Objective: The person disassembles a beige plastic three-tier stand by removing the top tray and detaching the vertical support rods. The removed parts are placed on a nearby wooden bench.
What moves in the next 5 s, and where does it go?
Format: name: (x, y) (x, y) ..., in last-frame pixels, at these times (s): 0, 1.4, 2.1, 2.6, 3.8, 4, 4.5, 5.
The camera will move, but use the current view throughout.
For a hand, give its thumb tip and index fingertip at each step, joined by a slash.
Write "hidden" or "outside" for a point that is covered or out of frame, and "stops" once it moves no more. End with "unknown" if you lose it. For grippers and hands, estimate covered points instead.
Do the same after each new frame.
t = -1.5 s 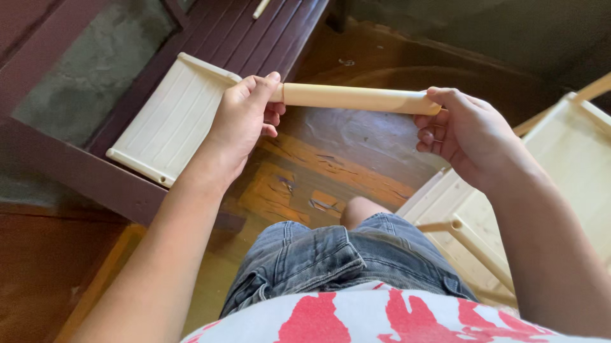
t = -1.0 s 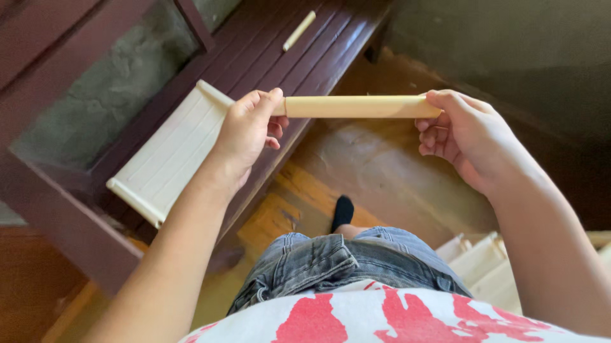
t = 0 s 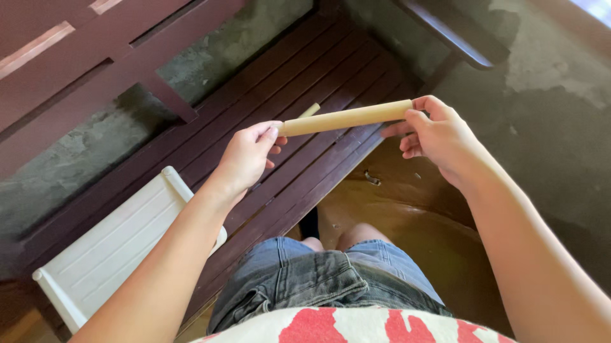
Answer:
beige plastic support rod: (344, 118) (284, 122) (283, 126) (283, 125) (277, 121) (277, 122) (280, 124) (360, 31)
left hand: (275, 130)/(285, 127) (266, 139)/(265, 140) (264, 142)/(261, 140) (266, 141)/(263, 140) (256, 130)/(256, 131) (256, 132)/(256, 134) (256, 128)/(260, 126) (281, 103)/(290, 95)
right hand: (409, 110)/(402, 112) (309, 107)/(307, 108) (306, 108)/(304, 108) (305, 108)/(305, 111) (296, 105)/(295, 106) (296, 105)/(296, 106) (306, 94)/(300, 96) (337, 77)/(324, 73)

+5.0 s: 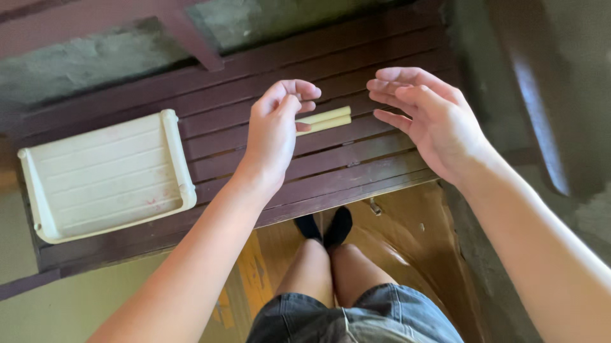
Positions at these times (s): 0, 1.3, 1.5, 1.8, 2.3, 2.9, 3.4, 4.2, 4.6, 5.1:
left hand: (293, 101)/(312, 93) outside outside outside outside outside outside outside outside outside
right hand: (403, 90)/(383, 76) outside outside outside unknown

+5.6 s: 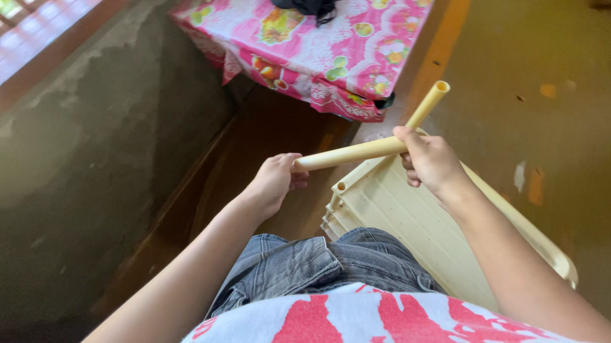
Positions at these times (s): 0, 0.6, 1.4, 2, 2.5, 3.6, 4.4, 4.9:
beige plastic support rod: (351, 153) (258, 202) outside outside outside outside outside outside
left hand: (291, 155)/(302, 157) (174, 251)/(186, 241) outside outside outside outside outside outside
right hand: (399, 130)/(401, 155) (305, 158)/(308, 167) outside outside outside outside outside outside

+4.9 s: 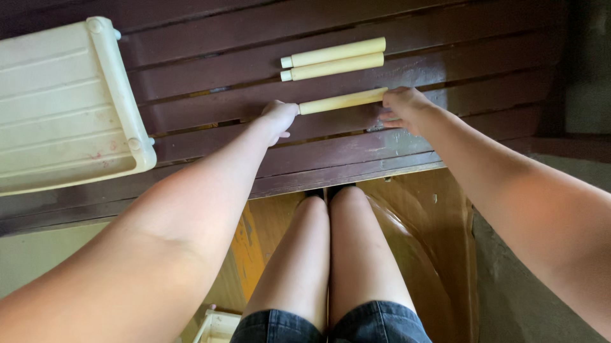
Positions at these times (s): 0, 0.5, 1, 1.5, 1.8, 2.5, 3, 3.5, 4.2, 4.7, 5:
beige plastic support rod: (340, 101) (344, 107) (354, 168) (354, 168) hidden hidden hidden hidden hidden hidden hidden
left hand: (297, 109)/(294, 113) (297, 109)/(284, 106) (335, 130)/(341, 110) unknown
right hand: (384, 101)/(381, 102) (394, 98)/(398, 97) (476, 128)/(459, 96) unknown

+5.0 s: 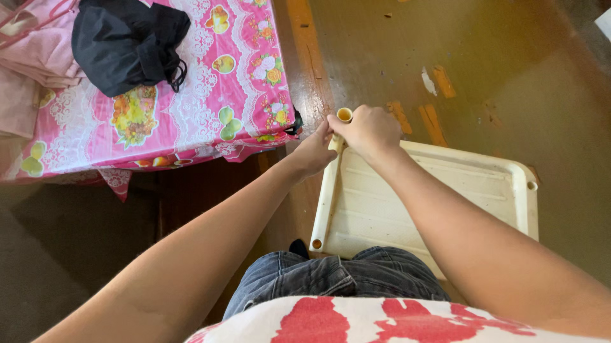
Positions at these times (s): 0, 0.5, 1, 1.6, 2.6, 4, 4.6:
beige plastic support rod: (340, 129) (339, 128) (340, 127) (339, 131) (344, 140) outside outside
left hand: (334, 154)/(336, 120) (331, 150)/(330, 123) (333, 148)/(337, 125) (327, 147)/(333, 136) (312, 162)/(316, 157) outside outside
right hand: (329, 120)/(355, 130) (330, 120)/(354, 126) (332, 117)/(352, 123) (331, 133)/(343, 125) (355, 114)/(366, 134) outside outside

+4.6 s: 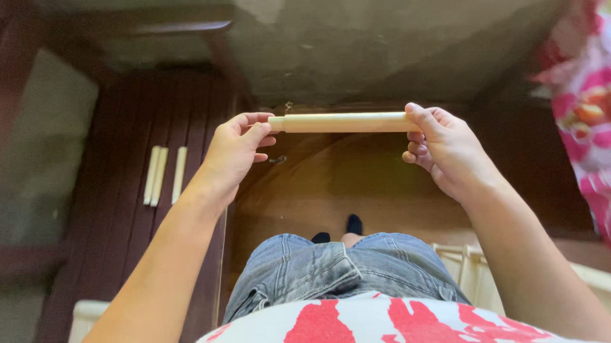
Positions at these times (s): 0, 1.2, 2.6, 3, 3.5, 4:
beige plastic support rod: (344, 123) (167, 279) (173, 255) (176, 256) (163, 256) (117, 278)
left hand: (266, 123)/(274, 119) outside (151, 290)/(157, 288) (152, 287)/(161, 290) (146, 279)/(152, 272) (66, 265)/(78, 245)
right hand: (413, 106)/(415, 123) (203, 219)/(199, 222) (178, 223)/(180, 225) (182, 229)/(185, 230) (158, 225)/(156, 229) (101, 204)/(87, 211)

